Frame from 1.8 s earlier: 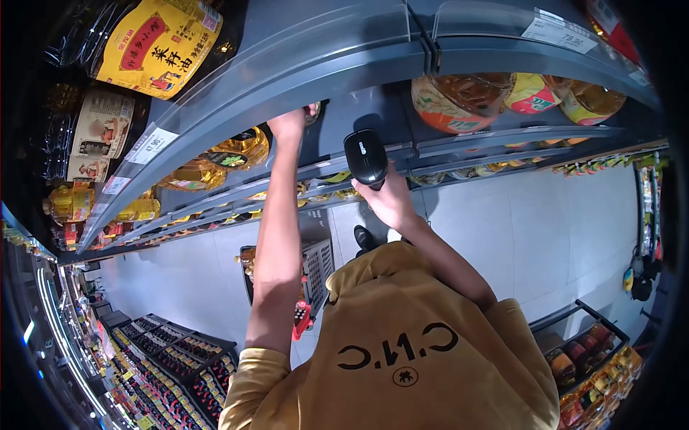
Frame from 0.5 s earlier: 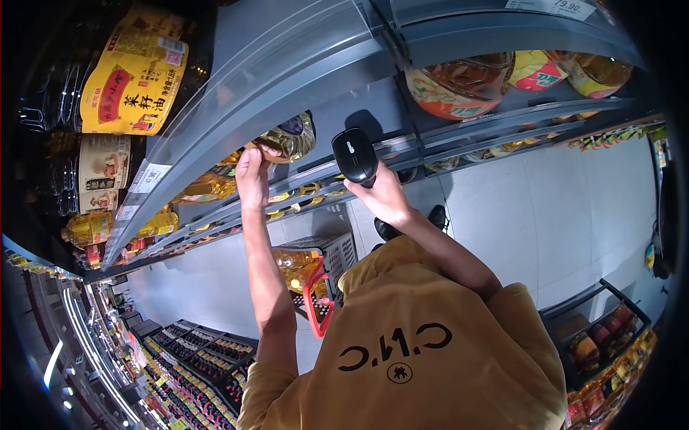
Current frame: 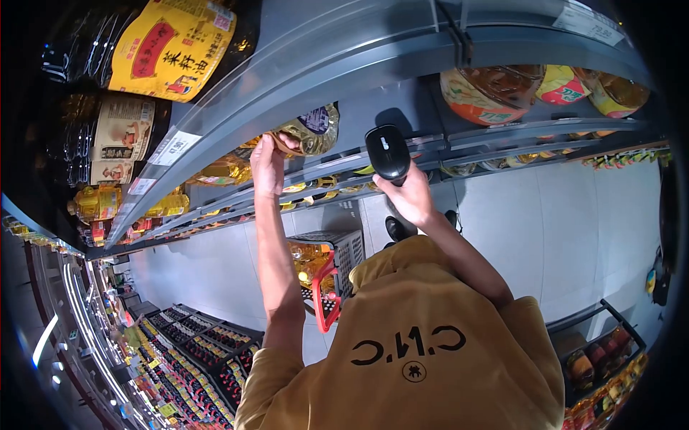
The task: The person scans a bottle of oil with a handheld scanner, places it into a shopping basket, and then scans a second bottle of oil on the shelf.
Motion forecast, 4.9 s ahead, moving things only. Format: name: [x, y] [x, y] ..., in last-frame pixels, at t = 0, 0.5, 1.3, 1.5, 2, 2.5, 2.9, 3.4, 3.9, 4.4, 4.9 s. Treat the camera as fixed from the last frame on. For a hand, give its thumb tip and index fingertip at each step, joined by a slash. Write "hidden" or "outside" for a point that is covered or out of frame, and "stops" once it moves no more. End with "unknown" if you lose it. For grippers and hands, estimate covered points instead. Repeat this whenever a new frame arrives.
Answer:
black handheld barcode scanner: [388, 153] [376, 163] [368, 162] [352, 137] [318, 115] [331, 105] [332, 108] [345, 112] [393, 188] [400, 287] [394, 325]
pale oil bottle with purple label and gold cap: [310, 129] [305, 133] [303, 135] [300, 137] [288, 144] [295, 142] [296, 149] [301, 167] [338, 220] [357, 309] [341, 349]
left hand: [263, 135]/[282, 137] [261, 132]/[277, 139] [259, 131]/[282, 136] [261, 132]/[283, 135] [265, 129]/[283, 138] [277, 112]/[292, 120] [278, 107]/[288, 108] [276, 117]/[289, 132] [317, 217]/[338, 233] [343, 303]/[358, 313] [317, 345]/[334, 352]
right hand: [377, 177]/[385, 162] [366, 188]/[373, 174] [355, 186]/[363, 176] [337, 161]/[349, 159] [296, 117]/[308, 113] [308, 105]/[315, 109] [311, 101]/[318, 105] [318, 114]/[326, 117] [365, 215]/[371, 216] [378, 302]/[383, 304] [376, 343]/[384, 332]

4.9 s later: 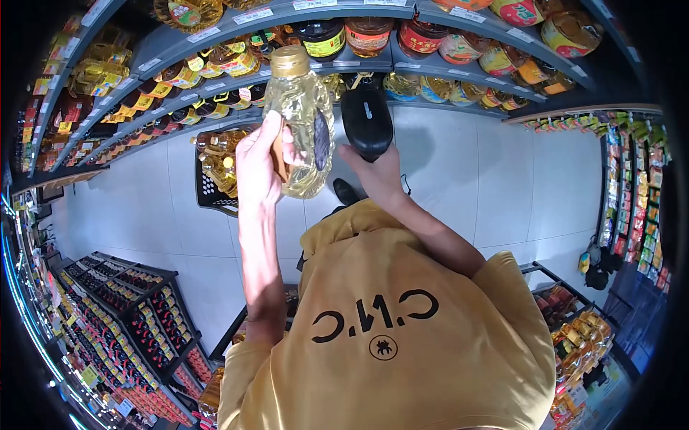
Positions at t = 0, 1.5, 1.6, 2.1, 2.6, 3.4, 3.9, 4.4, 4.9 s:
black handheld barcode scanner: [367, 120] [416, 161] [416, 161] [419, 158] [429, 155] [364, 166] [254, 235] [202, 240] [187, 213]
pale oil bottle with purple label and gold cap: [300, 127] [321, 114] [319, 116] [322, 114] [329, 105] [309, 193] [219, 261] [190, 257] [177, 229]
left hand: [269, 114]/[287, 136] [252, 95]/[286, 120] [251, 98]/[284, 121] [254, 100]/[286, 123] [260, 100]/[294, 122] [297, 197]/[315, 210] [223, 269]/[238, 274] [189, 262]/[200, 263] [177, 236]/[185, 235]
right hand: [340, 148]/[350, 139] [419, 194]/[418, 193] [419, 195]/[417, 193] [422, 191]/[421, 188] [432, 190]/[430, 184] [359, 195]/[368, 198] [254, 259]/[260, 258] [202, 259]/[206, 240] [185, 228]/[189, 219]

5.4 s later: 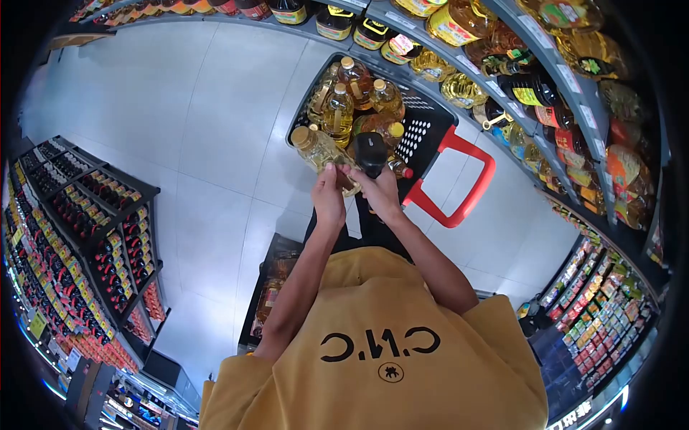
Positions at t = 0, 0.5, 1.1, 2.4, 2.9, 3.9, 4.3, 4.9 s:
black handheld barcode scanner: [370, 154] [345, 125] [330, 125] [337, 131] [369, 145] [363, 179] [361, 181] [367, 187]
pale oil bottle with purple label and gold cap: [325, 156] [313, 135] [304, 135] [310, 131] [336, 130] [340, 141] [340, 144] [340, 150]
left hand: [327, 165]/[343, 168] [318, 142]/[331, 144] [309, 142]/[322, 142] [310, 142]/[323, 143] [333, 138]/[335, 151] [343, 155]/[332, 159] [345, 158]/[337, 161] [348, 167]/[338, 166]
right hand: [353, 170]/[358, 164] [331, 141]/[341, 137] [321, 140]/[330, 135] [326, 144]/[337, 139] [352, 153]/[358, 153] [352, 168]/[352, 172] [350, 167]/[353, 171] [357, 174]/[359, 179]

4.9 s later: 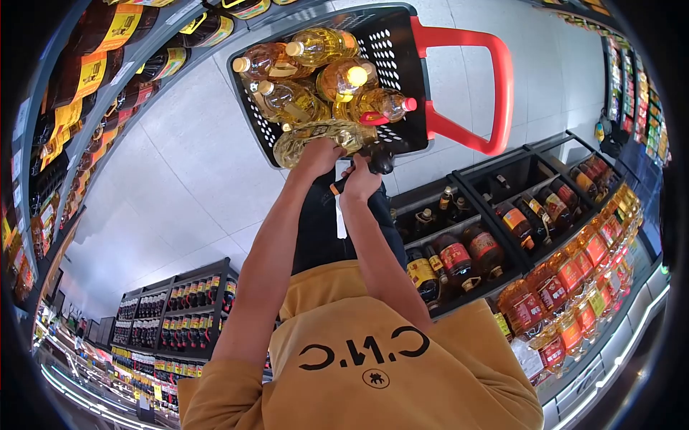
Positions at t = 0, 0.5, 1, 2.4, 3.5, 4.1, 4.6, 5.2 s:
black handheld barcode scanner: [378, 159] [383, 153] [392, 155] [399, 149] [395, 146] [385, 148] stops
pale oil bottle with purple label and gold cap: [323, 141] [332, 140] [336, 139] [334, 140] [331, 141] [307, 146] stops
left hand: [344, 151]/[335, 156] [358, 150]/[348, 156] [364, 148]/[354, 154] [365, 150]/[356, 151] [363, 151]/[352, 152] [331, 154]/[323, 155] stops
right hand: [357, 154]/[363, 157] [356, 157]/[363, 159] [369, 161]/[374, 165] [379, 159]/[385, 162] [376, 159]/[383, 163] [367, 166]/[375, 161] stops

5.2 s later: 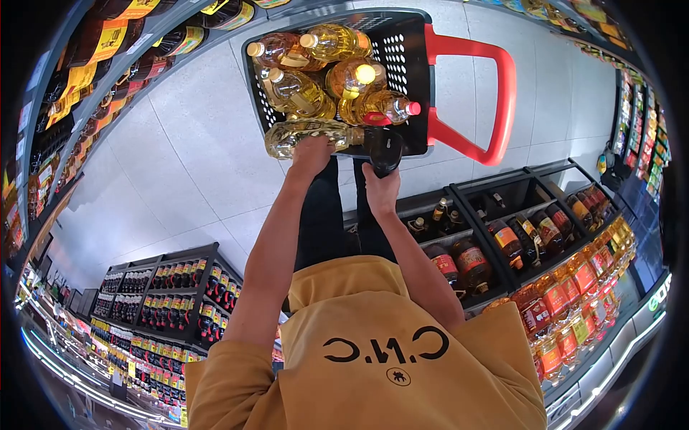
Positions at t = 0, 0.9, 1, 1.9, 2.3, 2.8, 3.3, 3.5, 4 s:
black handheld barcode scanner: [383, 150] [422, 167] [428, 169] [439, 175] [443, 174] [454, 179] [510, 185] [518, 187] [522, 180]
left hand: [332, 147]/[325, 147] [341, 179]/[329, 160] [344, 187]/[334, 169] [342, 176]/[336, 166] [356, 169]/[348, 157] [365, 177]/[358, 170] [442, 194]/[432, 184] [446, 191]/[436, 183] [434, 180]/[425, 171]
right hand: [365, 166]/[374, 163] [408, 187]/[419, 173] [408, 190]/[418, 181] [421, 195]/[431, 188] [425, 191]/[434, 187] [438, 202]/[445, 187] [498, 208]/[499, 195] [505, 210]/[506, 196] [507, 202]/[509, 189]

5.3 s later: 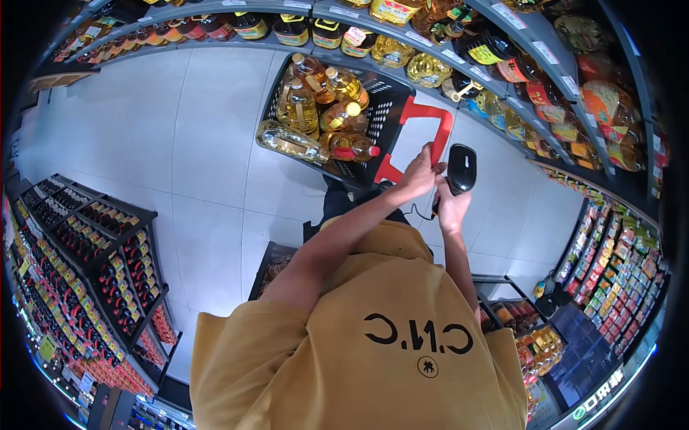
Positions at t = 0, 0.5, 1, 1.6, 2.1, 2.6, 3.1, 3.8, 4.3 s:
black handheld barcode scanner: [462, 169] [481, 172] [493, 156] [508, 134] [502, 124] [515, 125] [524, 151] [528, 187] [532, 189]
black shopping basket with red handle: [336, 118] [339, 120] [344, 120] [336, 117] [342, 114] [356, 119] [379, 128] [398, 145] [401, 145]
left hand: [441, 164]/[431, 142] [443, 150]/[432, 141] [449, 146]/[431, 148] [438, 149]/[416, 149] [452, 148]/[429, 169] [462, 158]/[437, 172] [482, 174]/[459, 175] [504, 184]/[479, 191] [506, 174]/[487, 174]
right hand: [439, 178]/[439, 185] [464, 183]/[466, 190] [483, 173]/[483, 171] [501, 147]/[504, 142] [496, 142]/[496, 136] [511, 143]/[512, 139] [521, 166]/[520, 161] [523, 199]/[524, 195] [526, 203]/[529, 195]

